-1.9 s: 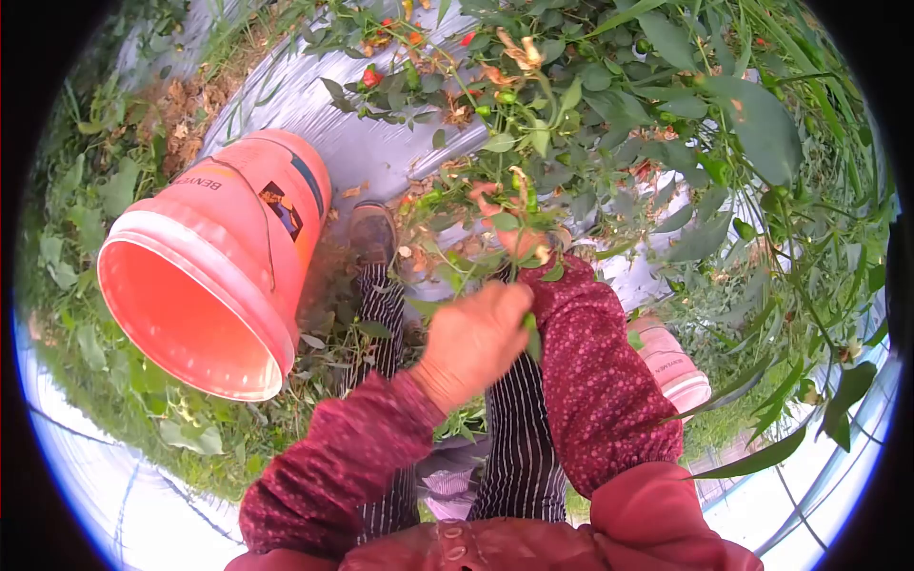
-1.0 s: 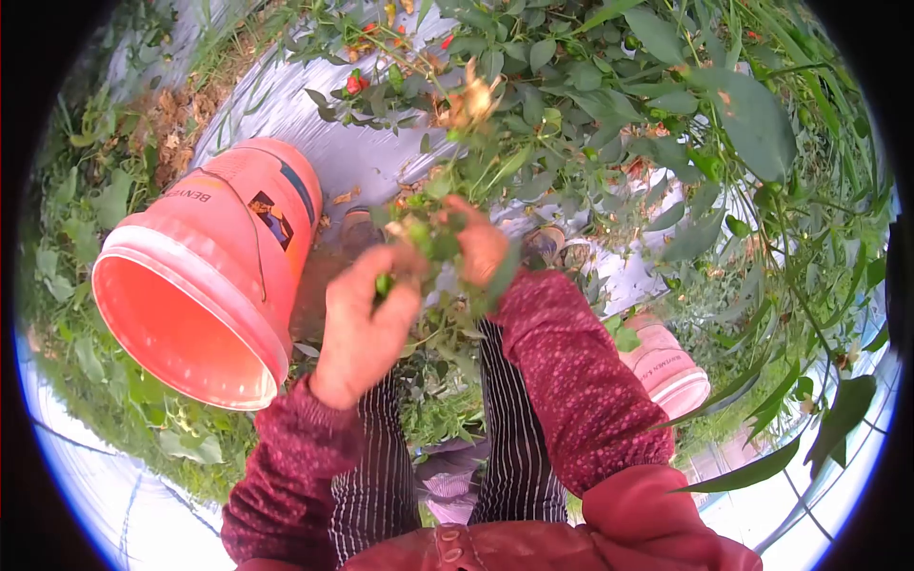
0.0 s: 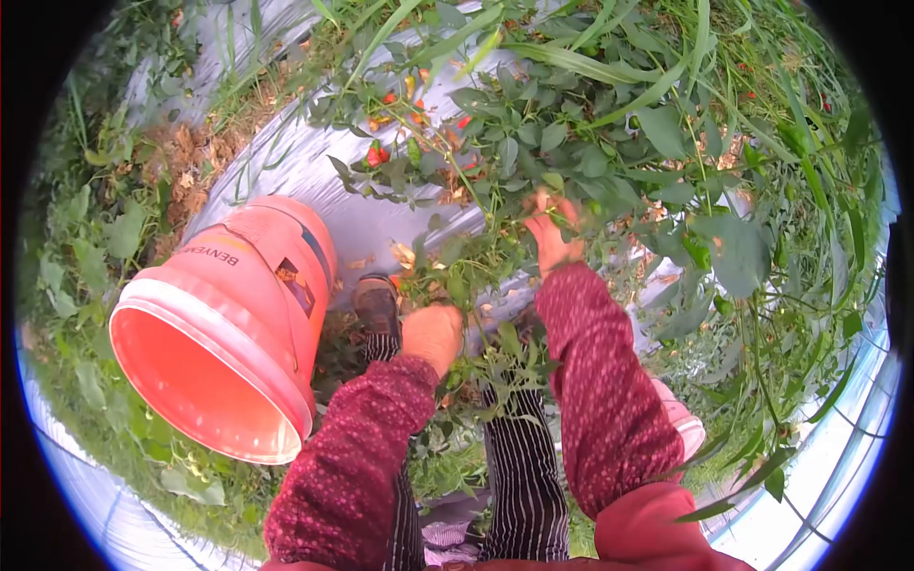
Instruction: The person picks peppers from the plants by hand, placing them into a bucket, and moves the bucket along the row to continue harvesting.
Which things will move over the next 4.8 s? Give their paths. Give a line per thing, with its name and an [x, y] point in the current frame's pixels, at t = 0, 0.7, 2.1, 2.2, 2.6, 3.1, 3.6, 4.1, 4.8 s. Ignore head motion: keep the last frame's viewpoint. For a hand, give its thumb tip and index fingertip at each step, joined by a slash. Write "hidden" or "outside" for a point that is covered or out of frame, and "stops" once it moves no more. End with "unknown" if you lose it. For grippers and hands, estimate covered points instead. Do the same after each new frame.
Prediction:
left hand: [450, 324]/[448, 325] [435, 327]/[436, 308] [442, 238]/[439, 229] [430, 242]/[426, 237] [387, 226]/[396, 232] [507, 326]/[513, 300] [512, 301]/[521, 282] [525, 300]/[528, 275] [557, 344]/[556, 337]
right hand: [545, 201]/[540, 193] [476, 242]/[480, 225] [505, 296]/[504, 272] [507, 295]/[506, 270] [514, 284]/[514, 252] [495, 280]/[487, 245] [495, 288]/[481, 265] [518, 278]/[514, 247] [482, 253]/[495, 229]

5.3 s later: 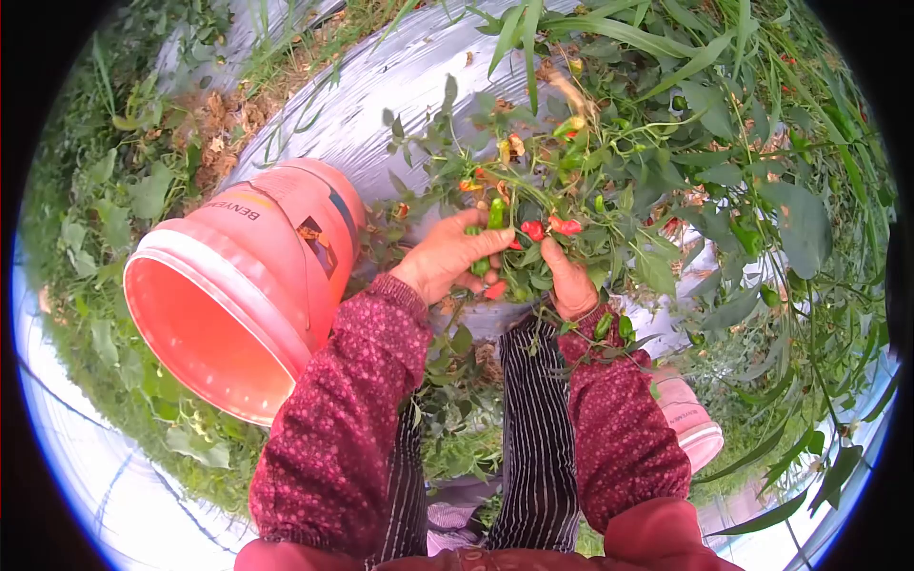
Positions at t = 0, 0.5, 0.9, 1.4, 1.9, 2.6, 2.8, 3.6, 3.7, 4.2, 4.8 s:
handful of small peppers: [483, 254] [536, 315] [505, 384] hidden hidden hidden hidden hidden hidden hidden hidden
left hand: [511, 231]/[505, 235] [537, 322]/[534, 298] [524, 408]/[519, 390] [259, 341]/[260, 301] [514, 274]/[508, 264] [419, 272]/[420, 278] [434, 244]/[440, 257] [471, 320]/[467, 302] [471, 320]/[469, 295] [481, 327]/[487, 288] [465, 312]/[463, 291]
right hand: [542, 239]/[538, 219] [544, 216]/[541, 206] [547, 224]/[542, 218] [529, 257]/[516, 236] [521, 255]/[517, 237] [533, 252]/[526, 251] [531, 253]/[521, 251] [551, 256]/[550, 235] [543, 279]/[550, 243] [536, 303]/[531, 276] [595, 166]/[598, 120]

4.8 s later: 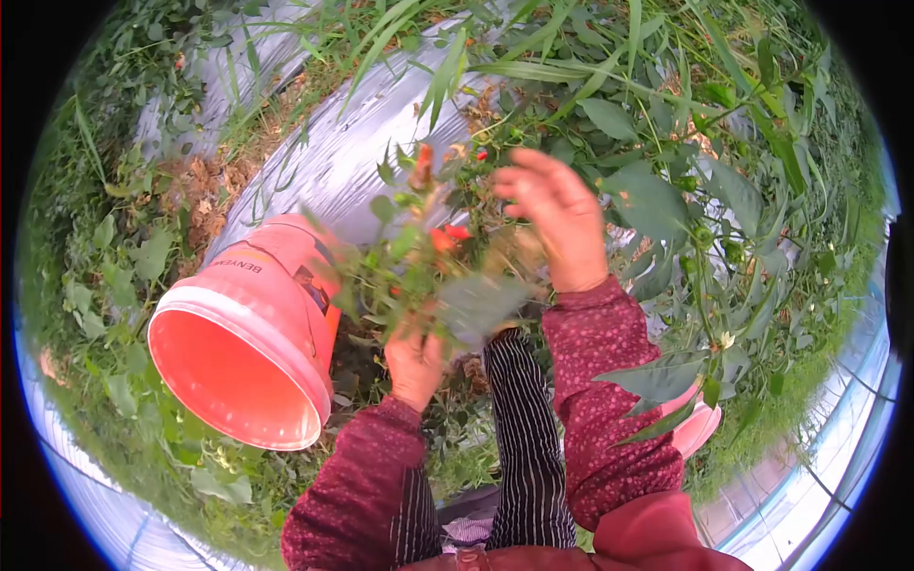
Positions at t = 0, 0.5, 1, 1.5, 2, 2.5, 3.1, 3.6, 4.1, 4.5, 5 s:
handful of red and green peppers: hidden hidden hidden [317, 291] hidden hidden hidden hidden hidden hidden [557, 220]
left hand: [437, 326]/[433, 309] [383, 228]/[390, 248] [335, 268]/[341, 262] [349, 280]/[352, 261] [484, 275]/[494, 250] [443, 303]/[460, 301] [421, 315]/[437, 309] [477, 259]/[486, 254] [491, 177]/[490, 165] [515, 216]/[532, 204] [569, 226]/[559, 206]
right hand: [506, 197]/[507, 160] [470, 225]/[473, 203] [434, 328]/[426, 294] [414, 324]/[416, 303] [431, 301]/[434, 284] [447, 376]/[443, 355] [507, 249]/[513, 251] [476, 295]/[476, 271] [451, 298]/[454, 272] [478, 295]/[477, 283] [565, 206]/[552, 199]

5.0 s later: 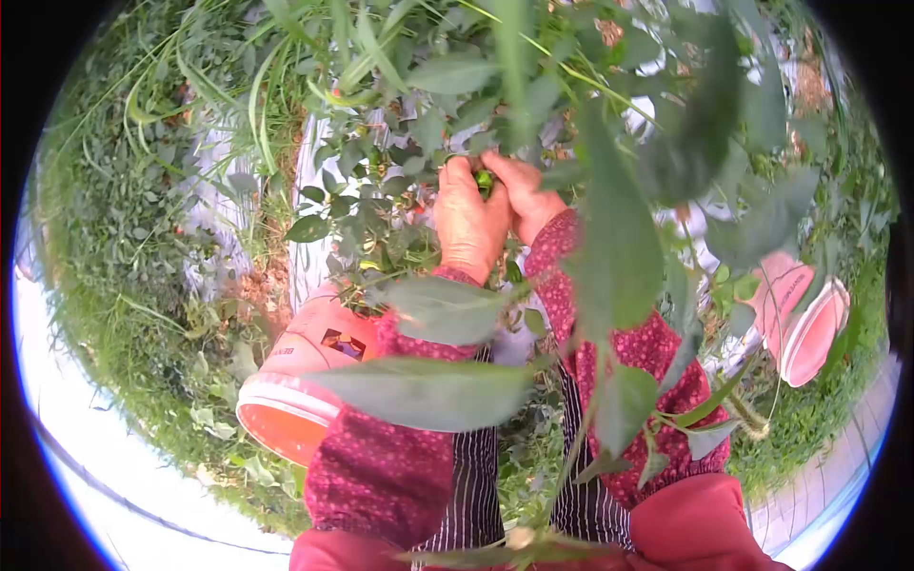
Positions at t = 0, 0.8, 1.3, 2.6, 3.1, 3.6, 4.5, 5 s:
large coral-orange plastic bucket: [311, 374] [311, 374] [311, 374] [298, 380] [117, 286] hidden hidden hidden
handful of red and green peppers: [483, 181] [290, 419] [287, 449] hidden hidden hidden hidden hidden
left hand: [499, 179]/[477, 166] [316, 416]/[308, 398] [301, 459]/[282, 442] [333, 442]/[340, 432] [132, 423]/[135, 390] unknown
right hand: [492, 158]/[479, 158] [561, 163]/[556, 150] [596, 274]/[584, 254] [600, 435]/[593, 417] [659, 401]/[644, 383] [732, 341]/[699, 331] [722, 325]/[691, 306] [736, 335]/[701, 317]

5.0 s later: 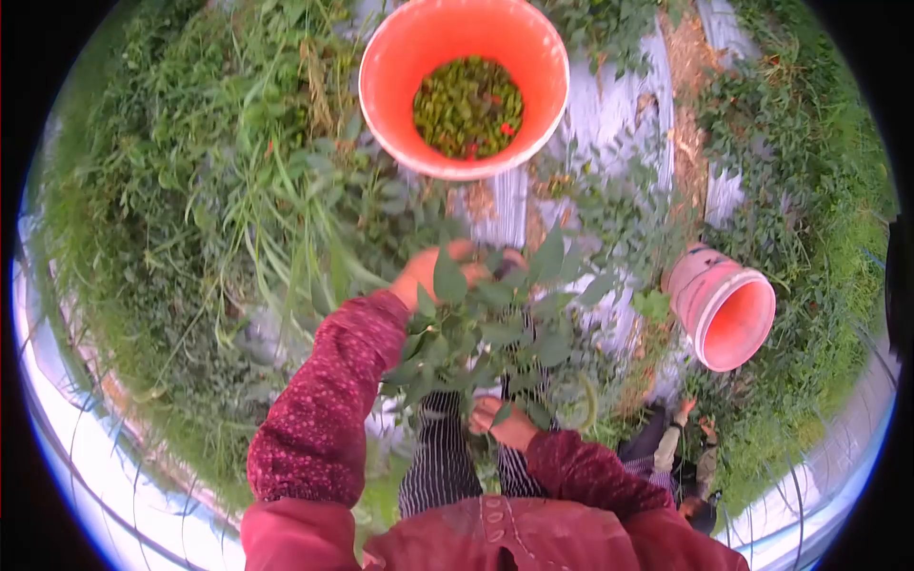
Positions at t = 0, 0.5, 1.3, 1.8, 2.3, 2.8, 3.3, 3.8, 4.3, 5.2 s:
handful of green peppers: hidden hidden hidden hidden hidden hidden hidden [436, 396] [370, 375] hidden
left hand: [469, 274]/[463, 243] [417, 425]/[428, 410] [389, 423]/[396, 406] [395, 419]/[399, 402] [399, 422]/[405, 405] [416, 430]/[430, 412] [430, 386]/[430, 359] [440, 399]/[431, 386] [387, 379]/[385, 370] [376, 388]/[376, 380]
right hand: [475, 416]/[467, 409] [496, 443]/[490, 448] [426, 335]/[428, 325] [438, 369]/[430, 359] [430, 400]/[435, 384] [432, 400]/[418, 382] [444, 400]/[439, 388] stops

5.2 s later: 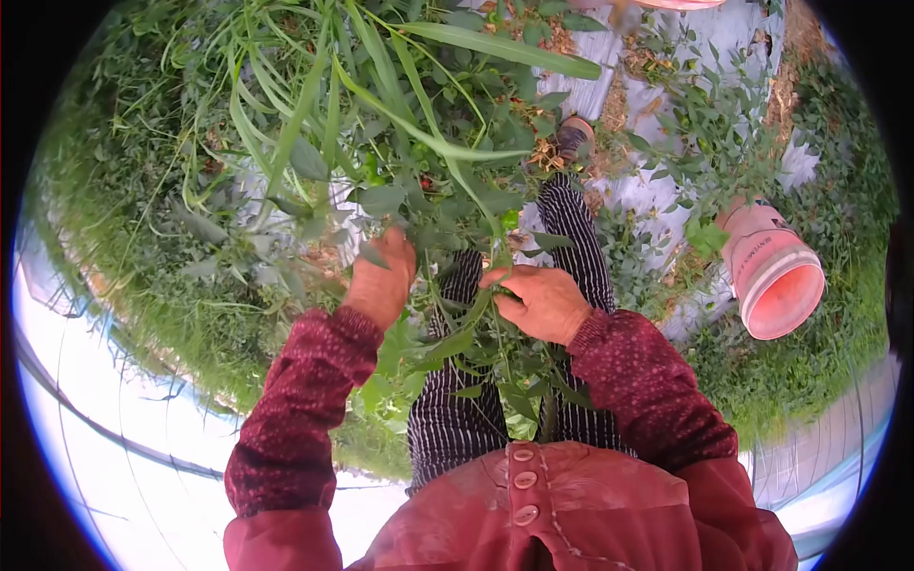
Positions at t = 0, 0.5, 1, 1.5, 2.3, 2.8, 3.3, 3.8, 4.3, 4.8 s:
handful of green peppers: hidden hidden hidden hidden [402, 196] [383, 191] [402, 190] [420, 190] [438, 190] [464, 186]
left hand: [389, 267]/[391, 256] [385, 245]/[380, 234] [360, 282]/[365, 267] [378, 298]/[374, 282] [428, 203]/[417, 188] [383, 207]/[382, 183] [422, 216]/[420, 197] [475, 170]/[459, 171] [462, 179]/[461, 175] [479, 208]/[480, 197]
right hand: [502, 300]/[490, 283] [498, 300]/[487, 284] [501, 301]/[490, 285] [503, 301]/[492, 287] [485, 312]/[475, 291] [489, 313]/[479, 291] [485, 317]/[473, 293] [498, 317]/[486, 294] [479, 316]/[472, 297] [477, 314]/[472, 296]

